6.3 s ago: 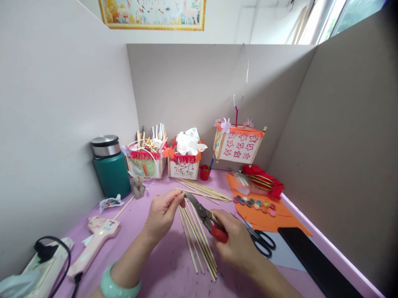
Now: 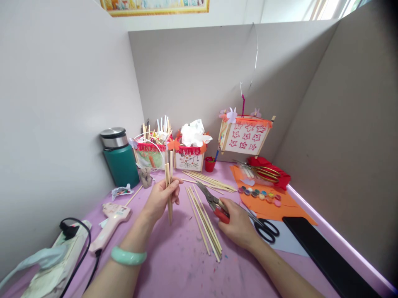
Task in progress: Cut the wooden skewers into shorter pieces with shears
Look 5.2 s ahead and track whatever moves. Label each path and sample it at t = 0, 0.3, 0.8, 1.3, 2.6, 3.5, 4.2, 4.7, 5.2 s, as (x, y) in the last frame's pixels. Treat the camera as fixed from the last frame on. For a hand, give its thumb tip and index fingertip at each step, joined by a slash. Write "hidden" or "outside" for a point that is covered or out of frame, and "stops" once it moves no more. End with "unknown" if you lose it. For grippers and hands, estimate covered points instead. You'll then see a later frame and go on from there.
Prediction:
small bunch of wooden skewers: (169, 194) (169, 194) (171, 194) (174, 194) (178, 193) (180, 192) (182, 194) (184, 193) (186, 193)
left hand: (180, 181)/(182, 183) (175, 177)/(179, 183) (167, 173)/(181, 178) (177, 176)/(181, 180) (175, 174)/(186, 172) (180, 177)/(186, 178) (184, 180)/(190, 177) (188, 182)/(193, 179) (190, 181)/(196, 177)

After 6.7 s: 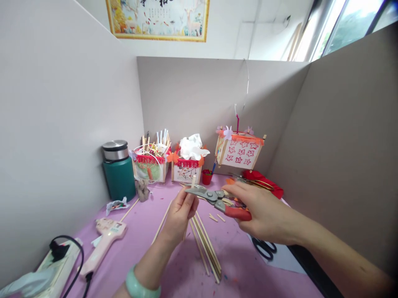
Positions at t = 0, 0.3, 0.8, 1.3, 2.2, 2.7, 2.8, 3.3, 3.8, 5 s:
red-handled shears: (221, 202) (221, 203) (220, 204) (219, 207) (211, 225) stops
small bunch of wooden skewers: (189, 208) (189, 208) (188, 206) (185, 202) (181, 212) stops
left hand: (194, 192)/(198, 198) (193, 193)/(198, 197) (193, 194)/(196, 201) (193, 192)/(196, 201) (192, 203)/(192, 212) (193, 203)/(192, 213) (193, 203)/(192, 212) (190, 204)/(189, 218) (193, 205)/(192, 214) (191, 206)/(190, 217)
right hand: (244, 216)/(226, 203) (245, 217)/(225, 200) (247, 223)/(233, 210) (242, 227)/(224, 210) (217, 253)/(210, 238) (216, 255)/(210, 241) (216, 254)/(210, 240) (216, 250)/(208, 236) (217, 254)/(209, 239) (216, 253)/(210, 239)

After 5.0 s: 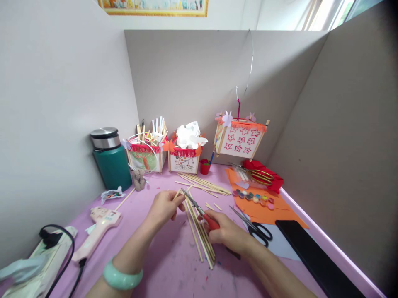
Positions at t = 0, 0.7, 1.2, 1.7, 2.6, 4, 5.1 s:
red-handled shears: (204, 215) (205, 216) (208, 215) (211, 211) (231, 216) (214, 207) (215, 206)
small bunch of wooden skewers: (172, 200) (172, 201) (172, 199) (173, 199) (160, 203) (155, 197) (179, 199)
left hand: (185, 196)/(184, 206) (185, 196)/(184, 204) (185, 193)/(186, 200) (187, 193)/(181, 204) (163, 203)/(162, 202) (161, 176)/(163, 181) (184, 205)/(181, 208)
right hand: (209, 242)/(204, 229) (211, 243)/(203, 229) (211, 242)/(207, 230) (216, 238)/(204, 220) (240, 226)/(243, 225) (214, 224)/(211, 211) (214, 222)/(213, 209)

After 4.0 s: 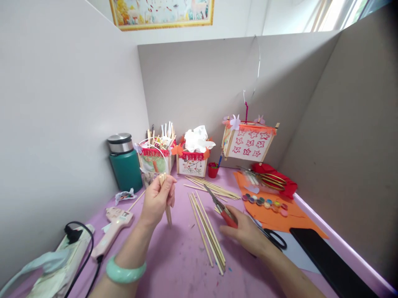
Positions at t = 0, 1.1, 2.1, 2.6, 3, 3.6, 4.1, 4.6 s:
small bunch of wooden skewers: (166, 199) (188, 201) (171, 193) (171, 197) (171, 196) (171, 196) (168, 198) (172, 199)
left hand: (172, 178)/(174, 183) (194, 208)/(191, 211) (181, 179)/(184, 179) (179, 183)/(181, 181) (177, 187)/(184, 178) (177, 184)/(177, 172) (176, 183)/(179, 180) (182, 185)/(181, 183)
right hand: (224, 227)/(221, 214) (224, 226)/(222, 213) (225, 229)/(223, 218) (222, 230)/(221, 217) (223, 231)/(223, 222) (222, 232)/(225, 224) (222, 234)/(222, 223) (223, 234)/(219, 219)

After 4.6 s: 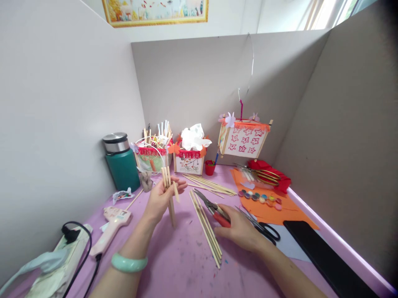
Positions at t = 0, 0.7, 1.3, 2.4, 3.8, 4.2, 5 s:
small bunch of wooden skewers: (169, 196) (169, 196) (171, 196) (158, 205) (161, 184) (165, 190) (171, 188)
left hand: (178, 183)/(178, 180) (177, 183)/(180, 181) (177, 183)/(180, 181) (167, 185)/(165, 187) (165, 176)/(158, 159) (169, 180)/(169, 177) (173, 179)/(178, 175)

